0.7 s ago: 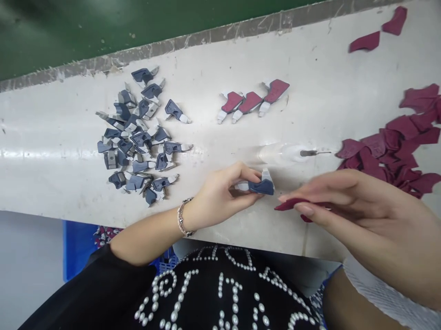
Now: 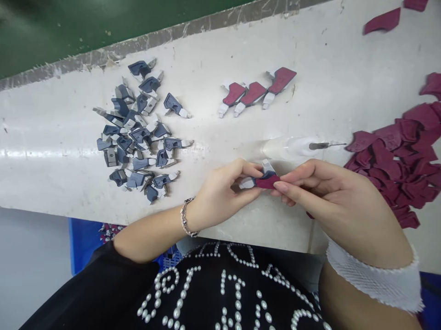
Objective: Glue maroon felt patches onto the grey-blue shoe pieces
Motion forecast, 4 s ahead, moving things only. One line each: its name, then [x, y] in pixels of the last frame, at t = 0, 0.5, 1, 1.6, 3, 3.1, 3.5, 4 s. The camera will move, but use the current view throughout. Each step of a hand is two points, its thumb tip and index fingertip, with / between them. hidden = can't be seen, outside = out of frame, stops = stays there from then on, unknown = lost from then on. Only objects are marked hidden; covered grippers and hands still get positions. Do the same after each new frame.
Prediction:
grey-blue shoe piece: [263, 178] [264, 178] [269, 180] [271, 183] [271, 200] [271, 205] [265, 207] [271, 212]
maroon felt patch: [268, 182] [267, 182] [270, 186] [272, 188] [273, 211] [272, 214] [268, 216] [274, 219]
left hand: [267, 192]/[261, 179] [270, 195]/[263, 180] [273, 201]/[269, 183] [271, 201]/[269, 188] [270, 214]/[269, 210] [268, 218]/[272, 212] [270, 219]/[260, 211] [281, 236]/[270, 220]
right hand: [273, 182]/[283, 188] [274, 181]/[284, 182] [273, 186]/[272, 176] [270, 194]/[271, 185] [276, 211]/[298, 219] [274, 216]/[295, 222] [269, 218]/[290, 224] [267, 228]/[292, 226]

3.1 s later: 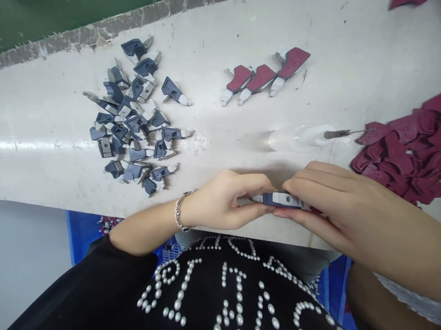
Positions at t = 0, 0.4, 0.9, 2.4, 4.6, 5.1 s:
clear glue bottle with needle tip: [309, 138] [309, 138] [309, 138] [309, 138] [411, 214] [378, 203]
grey-blue shoe piece: [277, 198] [270, 201] [277, 207] hidden [317, 55] [317, 55]
grey-blue shoe piece: [173, 133] [173, 133] [173, 133] hidden [254, 162] [256, 167]
maroon felt patch: [278, 208] [273, 210] [280, 214] hidden [320, 50] [320, 50]
left hand: [273, 211]/[277, 205] [273, 213]/[264, 204] [286, 230]/[274, 213] [172, 145]/[163, 124] [240, 148]/[255, 140] [244, 150]/[263, 146]
right hand: [279, 210]/[301, 215] [274, 212]/[295, 218] [272, 222]/[297, 220] unknown

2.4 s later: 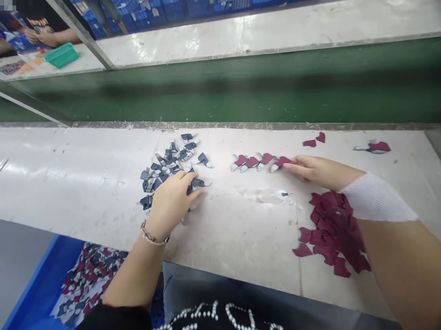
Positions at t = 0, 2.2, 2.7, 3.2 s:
clear glue bottle with needle tip: [274, 196] [322, 235] [313, 232] [305, 230]
left hand: [202, 189]/[199, 177] [245, 196]/[253, 193] [247, 198]/[257, 197] [248, 200]/[258, 198]

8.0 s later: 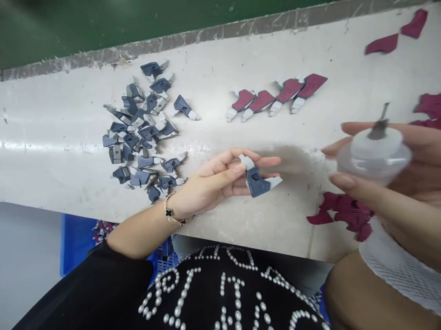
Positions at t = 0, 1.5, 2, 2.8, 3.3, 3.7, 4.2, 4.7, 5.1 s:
clear glue bottle with needle tip: [371, 158] [274, 147] stops
grey-blue shoe piece: [258, 182] [272, 209] [265, 190] [266, 190] [270, 188] [271, 188] [272, 192] [270, 193] [271, 208]
maroon felt patch: hidden [322, 220] [268, 199] [267, 195] [271, 193] [272, 193] [269, 201] [267, 201] [270, 217]
left hand: [245, 164]/[262, 162] [272, 232]/[272, 200] [270, 209]/[263, 192] [268, 211]/[269, 191] [266, 209]/[271, 190] [268, 209]/[269, 192] [270, 214]/[275, 204] [269, 211]/[273, 191] [269, 219]/[271, 209]
right hand: [333, 175]/[346, 129] [325, 218]/[309, 218] [273, 203]/[281, 209] [270, 199]/[269, 187] [271, 201]/[273, 189] [275, 205]/[277, 192] [274, 198]/[285, 203] [272, 198]/[282, 205] [273, 214]/[270, 214]

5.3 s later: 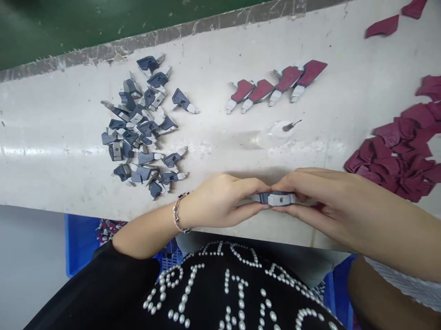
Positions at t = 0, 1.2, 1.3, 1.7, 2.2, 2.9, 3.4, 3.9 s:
clear glue bottle with needle tip: [279, 132] [279, 132] [279, 132] [279, 132] [269, 141] hidden [420, 210] [367, 199]
grey-blue shoe piece: [274, 198] [240, 243] [242, 243] [249, 247] [216, 93] [219, 90] stops
grey-blue shoe piece: [182, 99] [182, 99] [182, 99] [182, 99] [210, 124] [265, 174] [267, 177] [268, 180]
left hand: [268, 210]/[272, 198] [263, 273]/[251, 257] [262, 283]/[241, 266] [262, 298]/[254, 287] [214, 94]/[203, 109] [273, 160]/[258, 160] [274, 192]/[270, 172] [273, 194]/[276, 176]
right hand: [273, 203]/[273, 205] [242, 272]/[256, 243] [239, 255]/[258, 236] [248, 263]/[260, 252] [263, 149]/[259, 131] [433, 235]/[398, 180] unknown

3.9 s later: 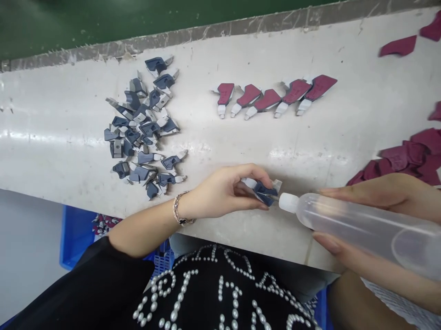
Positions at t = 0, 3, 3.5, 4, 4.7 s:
clear glue bottle with needle tip: [365, 231] hidden hidden [394, 212] [280, 150]
left hand: [269, 209]/[274, 190] [268, 212]/[276, 193] [267, 214]/[275, 194] [267, 212]/[268, 190] [267, 218]/[265, 195]

